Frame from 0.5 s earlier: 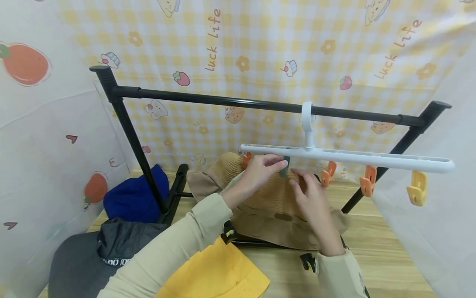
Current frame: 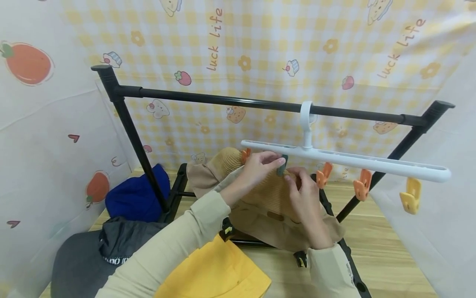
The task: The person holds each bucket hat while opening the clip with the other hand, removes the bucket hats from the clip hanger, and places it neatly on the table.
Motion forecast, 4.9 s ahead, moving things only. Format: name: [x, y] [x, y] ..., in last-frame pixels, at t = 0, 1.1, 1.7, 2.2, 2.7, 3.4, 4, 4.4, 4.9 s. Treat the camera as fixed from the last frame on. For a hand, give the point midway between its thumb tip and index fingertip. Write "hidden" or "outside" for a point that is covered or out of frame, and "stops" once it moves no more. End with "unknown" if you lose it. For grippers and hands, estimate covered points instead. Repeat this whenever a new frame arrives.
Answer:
white clip hanger: [307, 153] [307, 154] [307, 154] [307, 154] [305, 153] [295, 149] [284, 148] stops
straw hat with khaki brim: [274, 209] [273, 209] [275, 210] [277, 212] [280, 218] [307, 228] [333, 269] [306, 268] [291, 264]
left hand: [282, 158] [283, 158] [284, 159] [284, 159] [280, 158] [270, 155] [259, 155] stops
right hand: [285, 174] [284, 175] [286, 179] [290, 185] [294, 190] [345, 209] [355, 243] [316, 232] [298, 232]

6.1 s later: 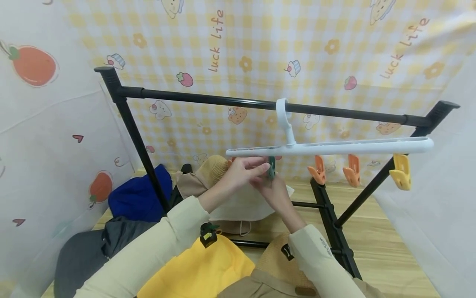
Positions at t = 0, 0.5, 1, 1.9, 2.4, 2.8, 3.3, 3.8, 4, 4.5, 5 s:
white clip hanger: [291, 149] [293, 149] [292, 150] [285, 149] [284, 150] [280, 149] [273, 146] stops
cream bucket hat: [249, 203] [244, 202] [246, 203] [241, 208] [240, 209] [240, 211] [244, 208] [291, 218] [322, 224] [420, 254] [431, 293]
left hand: [267, 162] [241, 160] [248, 163] [245, 165] [245, 165] [241, 162] [233, 158] stops
right hand: [251, 175] [250, 179] [251, 180] [246, 181] [243, 182] [245, 187] [255, 190] [323, 200] [361, 205] outside [470, 266]

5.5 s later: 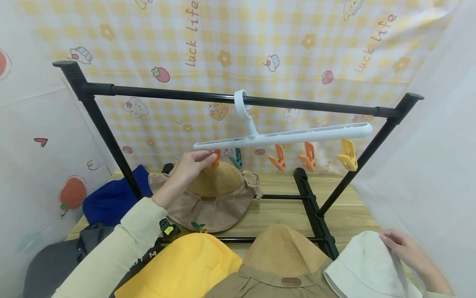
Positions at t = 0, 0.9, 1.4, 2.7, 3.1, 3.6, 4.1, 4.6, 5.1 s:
white clip hanger: [253, 140] [267, 143] [281, 145] [262, 139] [259, 138] [260, 136] [260, 136] [256, 135] [233, 133]
cream bucket hat: [368, 269] [357, 267] stops
straw hat with pinkish-beige brim: [213, 194] [213, 194] [210, 206] [192, 212] [195, 211] [200, 212] [203, 213] [203, 214] [214, 205]
left hand: [213, 154] [224, 160] [235, 167] [195, 178] [197, 178] [200, 178] [200, 178] [196, 175] [177, 165]
right hand: [380, 238] [308, 208] [223, 186] [199, 196] [202, 197] [205, 196] [205, 197] [208, 204] [234, 190]

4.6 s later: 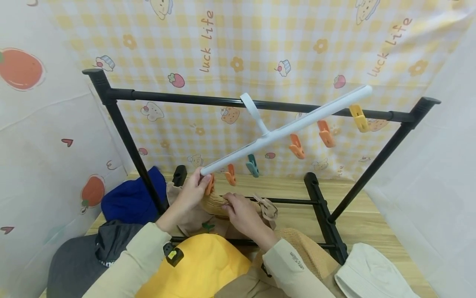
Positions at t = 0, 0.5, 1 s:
white clip hanger: [266, 138] [244, 136] [239, 139]
straw hat with pinkish-beige brim: [213, 212] [226, 203] [253, 184]
left hand: [208, 176] [189, 166] [173, 154]
right hand: [219, 205] [244, 192] [281, 179]

